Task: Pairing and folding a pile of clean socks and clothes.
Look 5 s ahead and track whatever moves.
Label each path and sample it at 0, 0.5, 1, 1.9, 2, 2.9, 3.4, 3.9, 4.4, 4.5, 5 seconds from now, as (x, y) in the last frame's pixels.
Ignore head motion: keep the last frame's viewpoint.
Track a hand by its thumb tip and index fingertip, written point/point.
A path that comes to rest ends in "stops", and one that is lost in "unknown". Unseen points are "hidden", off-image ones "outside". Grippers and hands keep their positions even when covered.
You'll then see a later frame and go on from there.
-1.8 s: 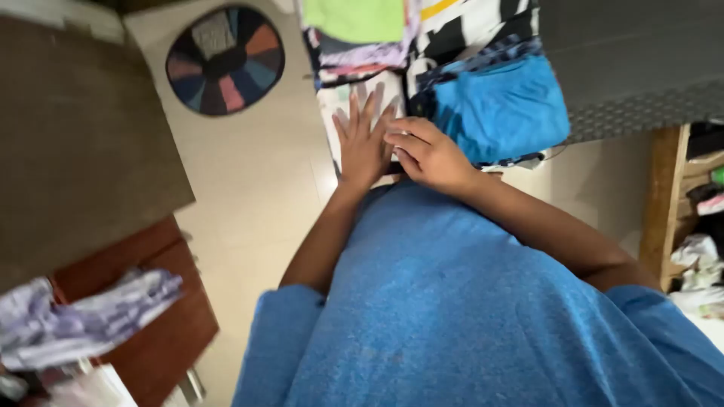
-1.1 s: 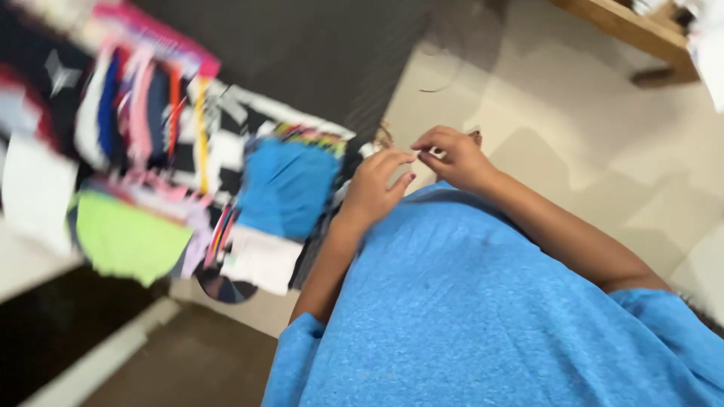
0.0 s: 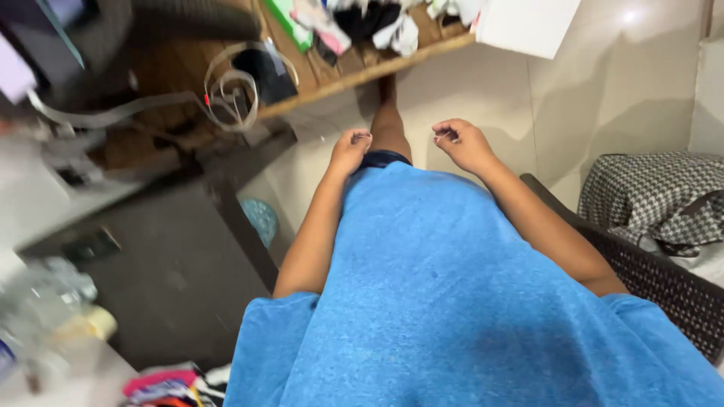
bundle of mixed socks and small clothes: hidden hidden hidden hidden hidden outside outside outside outside outside (334, 18)
pale pink underwear: hidden hidden hidden outside outside outside outside (164, 399) stops
left hand: (369, 138)/(369, 134) (372, 53)/(366, 56) (395, 56)/(394, 61) outside outside outside outside outside (400, 27)/(381, 12) (401, 19)/outside (390, 67)/(338, 57)
right hand: (436, 139)/(435, 129) (457, 42)/(464, 32) (435, 33)/(448, 27) (409, 7)/(402, 5) (407, 16)/(395, 17) outside outside outside (398, 4)/outside outside (393, 67)/(356, 28)

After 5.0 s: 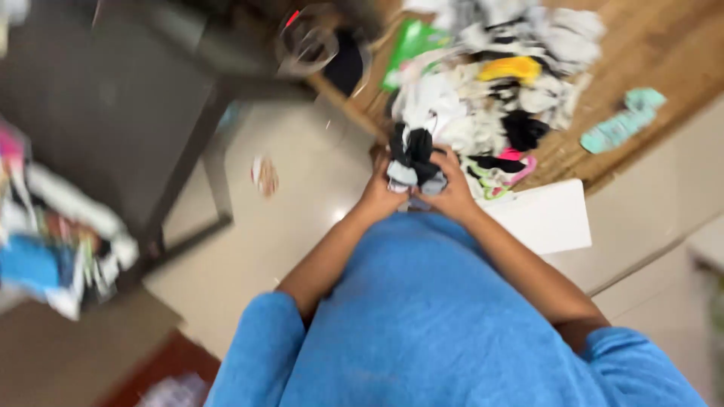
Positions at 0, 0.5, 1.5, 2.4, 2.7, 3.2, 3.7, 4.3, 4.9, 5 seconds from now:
bundle of mixed socks and small clothes: (421, 136) (212, 228) outside (39, 118) (9, 129) (9, 129) (9, 129) (9, 129) (43, 124) (32, 124)
pale pink underwear: (25, 151) (25, 151) (25, 151) (25, 151) (25, 151) (25, 151) (25, 151) (25, 151) (85, 131) (74, 139)
black sock: hidden hidden outside (82, 105) (62, 116) (61, 138) (73, 159) (139, 174) (111, 178) (111, 178)
white and pink ankle sock: hidden hidden outside (6, 100) stops
left hand: (412, 187)/(399, 150) (256, 248)/(226, 231) (18, 143)/outside (111, 144)/(92, 143) (90, 153)/(59, 149) (75, 151)/(75, 147) (74, 155)/(79, 150) (122, 166)/(119, 170) (107, 137)/(96, 137) (108, 139)/(89, 137)
right hand: (412, 193)/(422, 159) (243, 258)/(218, 233) (13, 158)/outside (114, 125)/(89, 105) (88, 123)/(68, 116) (66, 119)/(37, 90) (82, 155)/(60, 140) (114, 132)/(112, 128) (81, 125)/(49, 116) (71, 134)/(36, 123)

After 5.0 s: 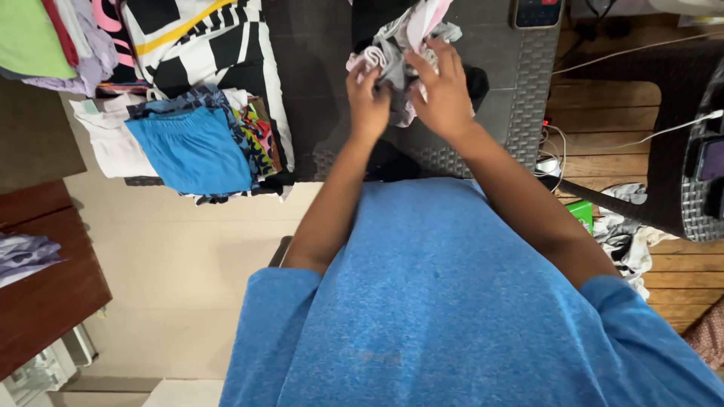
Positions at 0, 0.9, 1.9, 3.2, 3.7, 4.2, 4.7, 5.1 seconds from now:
bundle of mixed socks and small clothes: (407, 54) (412, 72) stops
pale pink underwear: (396, 85) (425, 92) (425, 92) (469, 136) (476, 126) (440, 113) (443, 142) (431, 126)
white and pink ankle sock: (427, 19) (470, 153) (538, 174) stops
left hand: (386, 86)/(377, 68) (417, 144)/(415, 132) (395, 153)/(394, 148) (430, 123)/(424, 110) (418, 112)/(424, 99) (397, 113)/(392, 107) (420, 135)/(430, 125) (380, 123)/(383, 115)
right hand: (412, 91)/(410, 55) (505, 139)/(520, 124) (427, 136)/(417, 129) (545, 109)/(554, 94) (567, 104)/(552, 83) (482, 120)/(481, 96) (475, 147)/(487, 129) (515, 132)/(502, 128)

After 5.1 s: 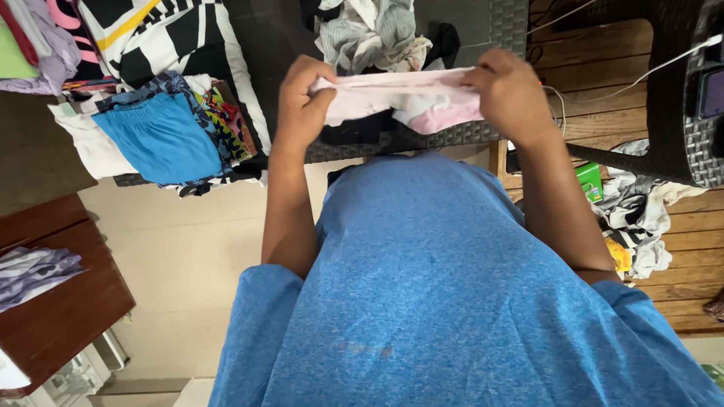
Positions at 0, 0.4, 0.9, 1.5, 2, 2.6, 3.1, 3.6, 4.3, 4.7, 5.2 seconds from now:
pale pink underwear: (390, 93) (399, 87) (407, 87) (419, 108) (436, 97) (452, 107) (452, 96) (435, 115) (192, 158) (157, 121) (173, 128)
left hand: (334, 93)/(333, 83) (315, 90)/(310, 82) (340, 112)/(330, 103) (415, 104)/(407, 89) (417, 118)/(421, 79) (420, 135)/(426, 121) (435, 123)/(427, 97) (428, 131)/(418, 102) (116, 166)/(127, 165) (148, 135)/(118, 114) (132, 145)/(111, 137)
right hand: (477, 87)/(463, 84) (488, 98)/(475, 105) (486, 81)/(491, 72) (436, 96)/(433, 88) (462, 101)/(457, 85) (490, 137)/(478, 117) (479, 123)/(472, 101) (434, 104)/(422, 98) (189, 131)/(194, 130) (171, 146)/(143, 121) (198, 118)/(185, 88)

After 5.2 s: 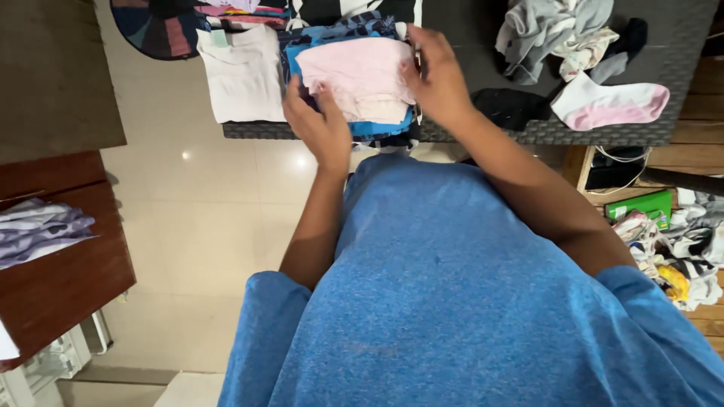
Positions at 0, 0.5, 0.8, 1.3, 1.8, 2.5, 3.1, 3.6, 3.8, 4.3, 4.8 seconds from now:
light grey ankle sock: hidden hidden hidden hidden (545, 34) (583, 46) (590, 80) (581, 81) (573, 72) (506, 48) (534, 48)
light grey ankle sock: hidden hidden hidden hidden hidden hidden (622, 9) (622, 9) (622, 9) outside (584, 23)
left hand: (325, 87)/(299, 75) (306, 86)/(298, 83) (328, 89)/(295, 70) (508, 118)/(511, 111) (572, 115)/(576, 96) (607, 79)/(595, 76) (594, 61)/(594, 52) (574, 77)/(574, 66) (550, 55)/(542, 46) (513, 39)/(520, 32) (559, 26)/(554, 21)
right hand: (400, 70)/(404, 34) (402, 62)/(410, 53) (402, 64)/(414, 40) (517, 117)/(521, 104) (613, 101)/(625, 75) (614, 63)/(612, 47) (630, 69)/(647, 24) (613, 79)/(621, 64) (627, 59)/(628, 50) outside (583, 29)/(574, 28)

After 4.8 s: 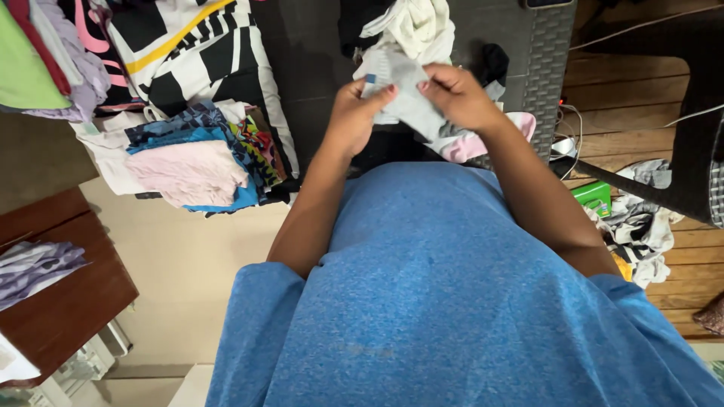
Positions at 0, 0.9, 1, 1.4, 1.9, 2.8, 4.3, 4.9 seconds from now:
light grey ankle sock: (385, 104) (412, 131) (411, 135) (426, 124) (450, 137) (435, 146) (427, 98) (419, 85)
light grey ankle sock: (407, 90) (421, 127) (420, 131) (429, 125) (455, 139) (447, 146) (431, 97) (425, 84)
left hand: (391, 90)/(392, 81) (415, 133)/(390, 123) (414, 139)/(392, 129) (388, 124)/(372, 108) (413, 145)/(414, 131) (421, 147)/(418, 138) (416, 130)/(406, 119) (413, 110)/(414, 87)
right hand: (418, 89)/(411, 87) (433, 142)/(433, 130) (430, 155)/(421, 139) (463, 123)/(461, 115) (481, 136)/(492, 110) (452, 143)/(455, 120) (438, 135)/(445, 129) (433, 88)/(440, 66)

